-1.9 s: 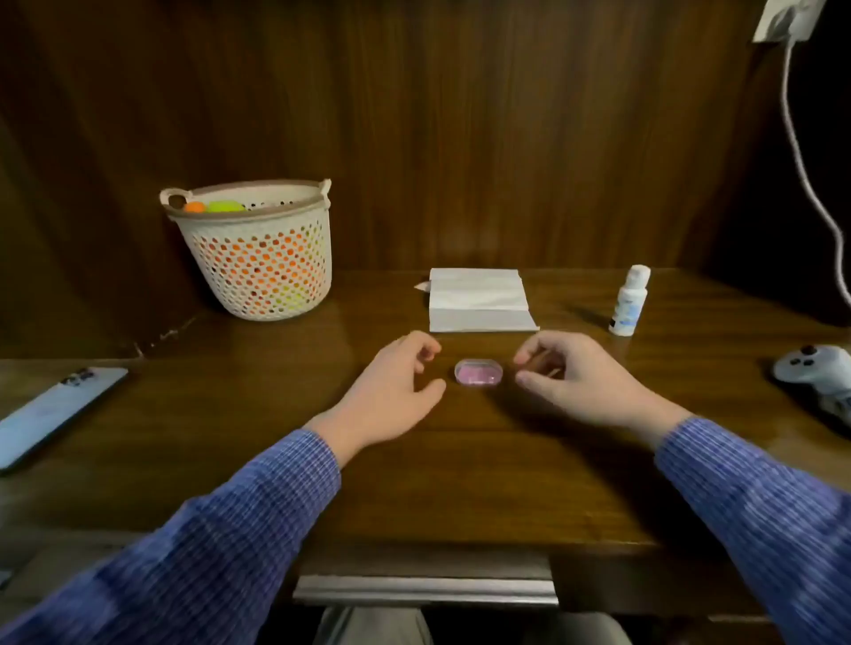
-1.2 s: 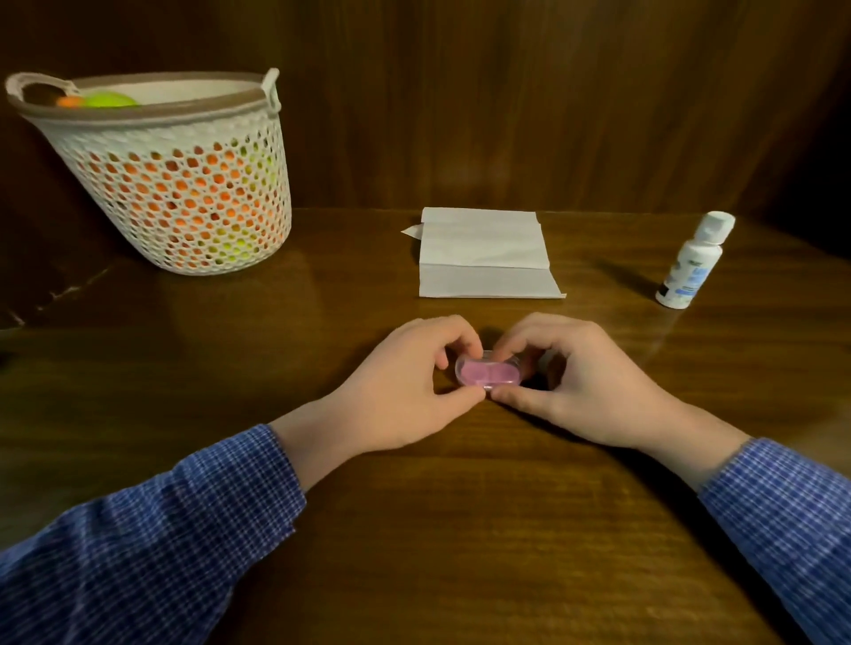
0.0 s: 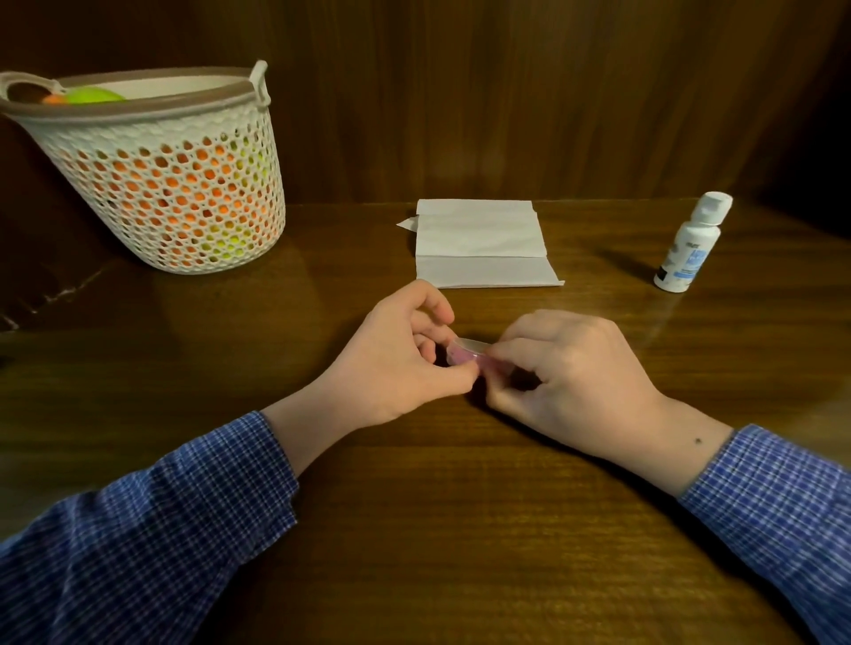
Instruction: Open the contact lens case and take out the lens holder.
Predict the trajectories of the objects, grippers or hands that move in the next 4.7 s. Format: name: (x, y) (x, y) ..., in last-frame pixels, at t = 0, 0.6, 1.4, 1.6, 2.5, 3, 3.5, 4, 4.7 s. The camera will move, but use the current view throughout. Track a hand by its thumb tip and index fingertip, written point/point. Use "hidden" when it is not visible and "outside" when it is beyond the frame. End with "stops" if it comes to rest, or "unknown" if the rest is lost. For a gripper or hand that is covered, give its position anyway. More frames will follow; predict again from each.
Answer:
clear hinged plastic case: (472, 354) (490, 355) (482, 346) (482, 347) (479, 343) (479, 349) (479, 355) stops
clear two-well lens holder: (473, 358) (488, 373) (483, 366) (484, 365) (480, 365) (508, 397) (503, 415) stops
pink screw cap: hidden (503, 375) (497, 362) (498, 362) (494, 362) (524, 394) (520, 415) stops
pink screw cap: (460, 355) (472, 369) (470, 365) (470, 365) (464, 361) (491, 399) (485, 412) stops
left hand: (475, 373)/(457, 322) (479, 388)/(465, 309) (479, 384)/(460, 300) (480, 383)/(461, 301) (478, 385)/(467, 310) (473, 379)/(468, 315) (469, 375)/(472, 331) (464, 355)/(475, 350) (463, 356)/(472, 350)
right hand: (479, 371)/(488, 368) (509, 303)/(505, 311) (495, 367)/(489, 351) (492, 368)/(489, 353) (490, 363)/(491, 355) (522, 383)/(512, 375) (510, 325)/(508, 321) (496, 367)/(483, 351) (499, 357)/(487, 352)

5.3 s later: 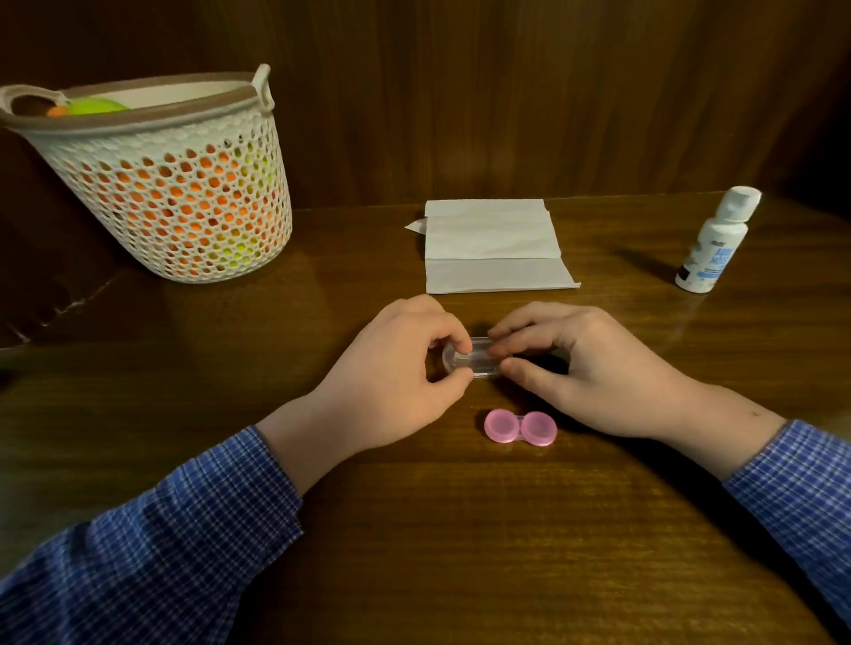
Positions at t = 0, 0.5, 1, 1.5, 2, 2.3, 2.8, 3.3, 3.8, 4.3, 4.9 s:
clear hinged plastic case: (476, 356) (416, 311) stops
clear two-well lens holder: (520, 428) (520, 428) (520, 428) (505, 420) (501, 407) (505, 406) (502, 404) stops
pink screw cap: (539, 428) (539, 428) (539, 428) (523, 416) (517, 404) stops
pink screw cap: (501, 426) (501, 426) (501, 426) (487, 417) (485, 406) (496, 406) (495, 406) (496, 406) (492, 406) stops
left hand: (471, 366)/(477, 348) (406, 314)/(414, 296) (493, 406)/(499, 382) (500, 436)/(503, 414) (494, 419)/(498, 402) (495, 417)/(503, 401) (497, 414)/(502, 400) (498, 414)/(500, 402) (494, 419)/(499, 403) stops
right hand: (506, 363)/(479, 352) (453, 313)/(420, 303) (517, 392)/(520, 390) (505, 451)/(508, 420) (503, 439)/(508, 414) (505, 435)/(507, 413) (504, 430)/(513, 410) (504, 425)/(513, 408) (503, 438)/(501, 406) (505, 431)/(503, 411) (502, 425)/(507, 407)

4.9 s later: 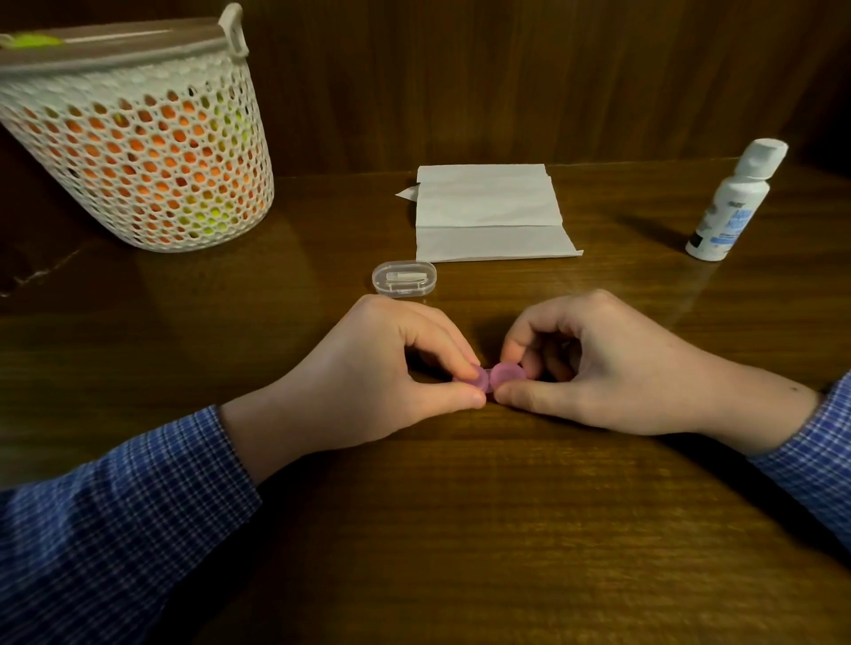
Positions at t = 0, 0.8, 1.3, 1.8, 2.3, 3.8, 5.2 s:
right hand: (494, 399)/(500, 379) (496, 406)/(495, 373) (498, 405)/(489, 374) (499, 401)/(487, 374) (502, 394)/(483, 375) (503, 390)/(474, 339) (507, 399)/(496, 387)

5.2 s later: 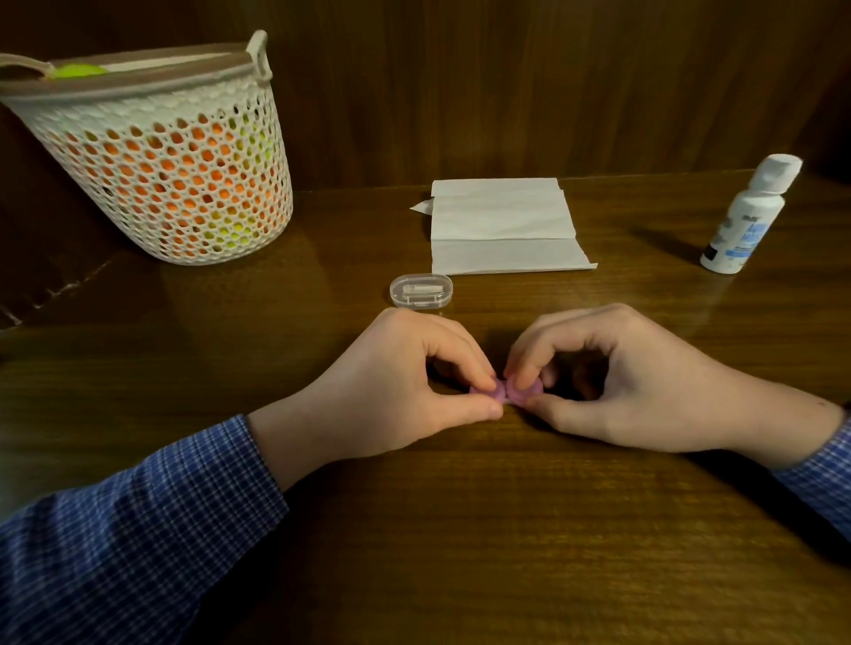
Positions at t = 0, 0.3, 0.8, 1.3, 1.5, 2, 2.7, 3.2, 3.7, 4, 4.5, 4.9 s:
pink screw cap: (524, 388) (530, 365) (539, 340) (528, 324) stops
pink screw cap: (491, 390) (491, 391) (490, 391) (488, 391) (489, 392) (489, 391) (501, 400) (519, 399) (523, 392) (522, 388) stops
left hand: (498, 405)/(504, 385) (498, 405)/(505, 387) (498, 404)/(501, 389) (502, 405)/(506, 387) (501, 407)/(509, 387) (508, 414)/(513, 323) (483, 396)/(500, 336) (506, 401)/(503, 312) (503, 401)/(503, 317) (502, 399)/(501, 320) (503, 401)/(497, 341) (500, 400)/(497, 346)
right hand: (525, 412)/(514, 400) (536, 378)/(502, 332) (537, 350)/(534, 338) (516, 329)/(525, 293) (511, 321)/(524, 284) (557, 423)/(521, 312) (531, 392)/(515, 319) (515, 438)/(498, 322) (511, 416)/(495, 323) (512, 415)/(499, 352) (503, 413)/(505, 395) (509, 410)/(517, 398)

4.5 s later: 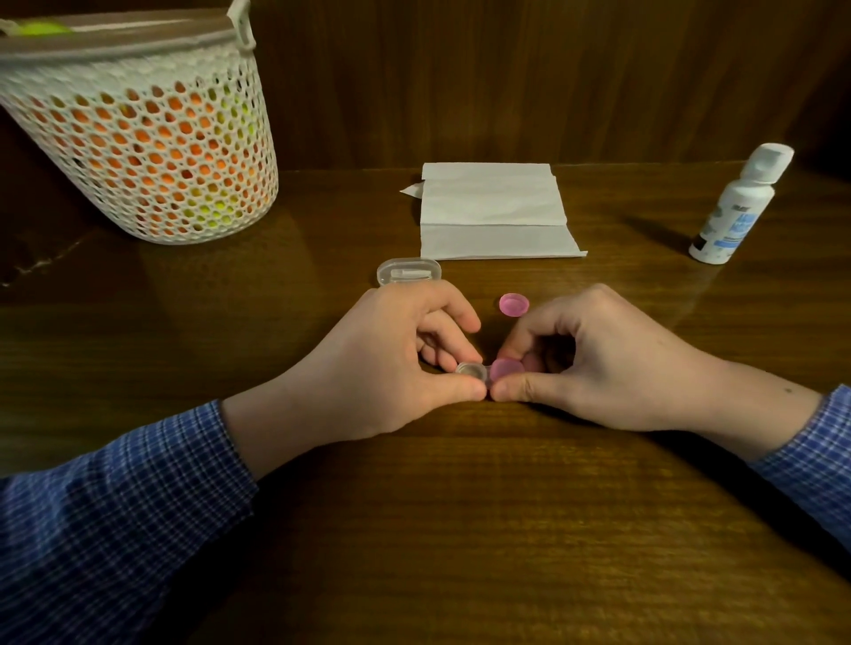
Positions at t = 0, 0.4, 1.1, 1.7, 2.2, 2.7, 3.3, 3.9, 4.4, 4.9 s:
right hand: (489, 399)/(491, 381) (494, 396)/(504, 384) (493, 394)/(516, 385) (495, 388)/(498, 380) (491, 393)/(499, 377) (495, 390)/(493, 375) (498, 386)/(492, 369) (500, 389)/(490, 373) (497, 391)/(490, 374) (490, 398)/(500, 375)

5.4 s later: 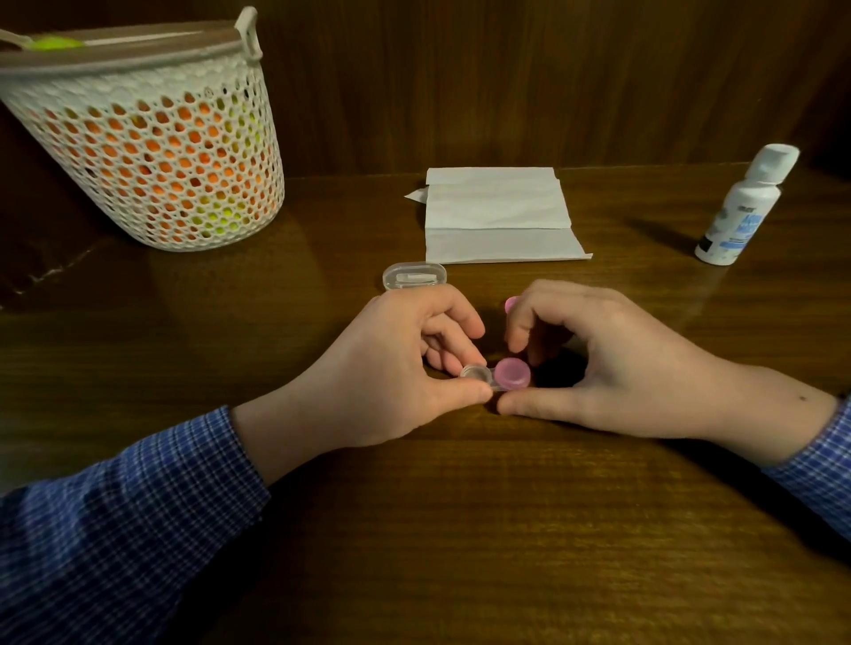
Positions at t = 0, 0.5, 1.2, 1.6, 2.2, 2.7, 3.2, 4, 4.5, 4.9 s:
pink screw cap: (512, 372) (512, 372) (511, 371) (512, 373) (511, 371) (512, 373) (528, 331) (551, 313) (546, 313) (543, 312)
right hand: (496, 406)/(503, 362) (504, 399)/(506, 367) (495, 395)/(506, 360) (507, 401)/(503, 373) (506, 401)/(499, 361) (512, 392)/(510, 383) (540, 349)/(510, 304) (542, 324)/(546, 277) (536, 321)/(544, 278) (537, 308)/(549, 269)

